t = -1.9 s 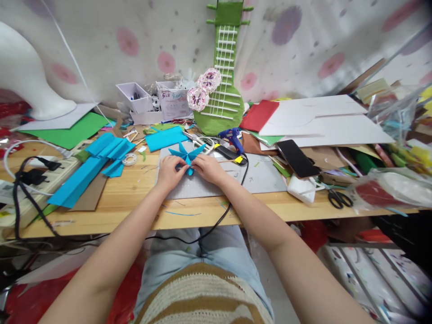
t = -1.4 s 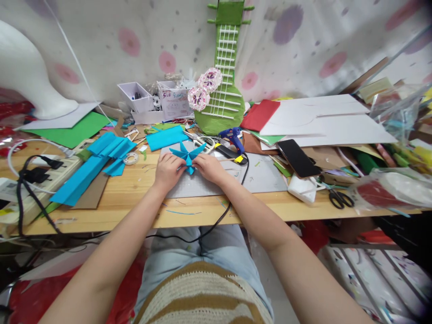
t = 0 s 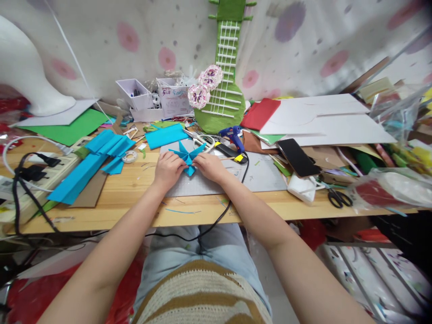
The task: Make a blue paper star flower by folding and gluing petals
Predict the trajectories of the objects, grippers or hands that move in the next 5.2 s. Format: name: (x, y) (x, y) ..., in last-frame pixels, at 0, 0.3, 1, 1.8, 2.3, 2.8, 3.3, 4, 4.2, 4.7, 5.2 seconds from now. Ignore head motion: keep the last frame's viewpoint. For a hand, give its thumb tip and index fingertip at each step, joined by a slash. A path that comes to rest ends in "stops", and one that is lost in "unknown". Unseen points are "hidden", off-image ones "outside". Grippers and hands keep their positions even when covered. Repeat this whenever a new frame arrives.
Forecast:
left hand: (188, 165)/(184, 167) (188, 165)/(186, 162) (188, 164)/(184, 167) (180, 156)/(169, 154) (189, 164)/(180, 159) (185, 161)/(172, 156) (188, 161)/(185, 161) (186, 161)/(184, 162) (188, 165)/(184, 168) (185, 163)/(183, 163) (184, 165)/(182, 166)

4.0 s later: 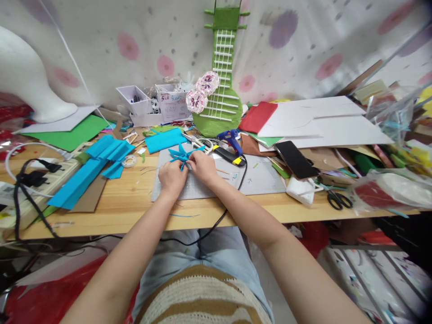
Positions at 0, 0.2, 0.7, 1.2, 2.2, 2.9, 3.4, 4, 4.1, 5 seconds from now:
blue paper star flower: (184, 157) (186, 157) (186, 160) (187, 162) (185, 154) (186, 159) (185, 161) (187, 162) stops
thin wooden stick: hidden hidden hidden hidden (204, 149) (208, 159) hidden hidden hidden hidden
right hand: (188, 161)/(189, 161) (189, 163)/(190, 162) (191, 168)/(191, 167) (192, 170)/(192, 169) (187, 161)/(186, 158) (194, 174)/(192, 172) (190, 167)/(190, 167) (192, 169)/(192, 170) stops

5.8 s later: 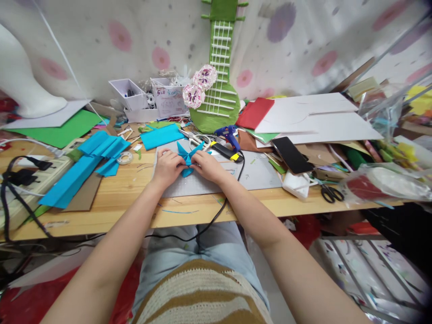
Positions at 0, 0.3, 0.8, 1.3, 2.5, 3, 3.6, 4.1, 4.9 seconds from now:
blue paper star flower: (188, 159) (188, 160) (188, 160) (188, 161) (187, 160) (185, 160) (173, 148) (178, 151) (181, 155)
thin wooden stick: hidden hidden hidden hidden hidden hidden (184, 126) (198, 142) hidden
left hand: (187, 163)/(184, 166) (187, 163)/(184, 162) (186, 163)/(183, 167) (187, 165)/(183, 164) (184, 162)/(181, 164) (185, 165)/(180, 167) (175, 154)/(171, 159) (178, 156)/(175, 158) (184, 161)/(183, 164)
right hand: (191, 165)/(192, 165) (190, 164)/(192, 165) (191, 166)/(192, 165) (191, 164)/(193, 166) (190, 165)/(192, 166) (189, 165)/(189, 162) (178, 164)/(178, 154) (187, 158)/(183, 157) (188, 160)/(184, 160)

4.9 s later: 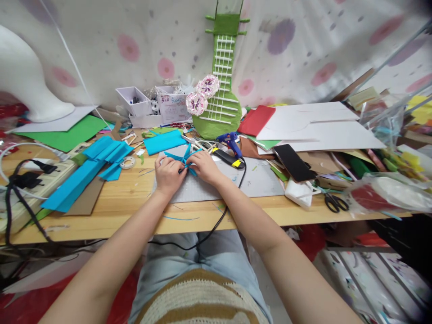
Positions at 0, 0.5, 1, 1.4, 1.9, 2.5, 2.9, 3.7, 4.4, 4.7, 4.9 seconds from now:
blue paper star flower: (184, 160) (186, 165) (188, 167) (188, 167) (188, 171) (188, 170) (188, 170) (187, 165) stops
left hand: (186, 167)/(185, 170) (182, 163)/(186, 157) (186, 163)/(188, 164) (187, 168)/(188, 166) (186, 170)/(189, 168) (188, 169)/(189, 168) (186, 168)/(191, 167) (185, 172)/(184, 173) stops
right hand: (190, 165)/(186, 165) (190, 167)/(188, 170) (193, 167)/(191, 169) (191, 169)/(190, 171) (191, 172)/(189, 174) (193, 171)/(190, 173) (192, 171)/(190, 173) (191, 171)/(189, 171) (190, 172)/(190, 172) (190, 173)/(190, 172) (197, 171)/(199, 166)

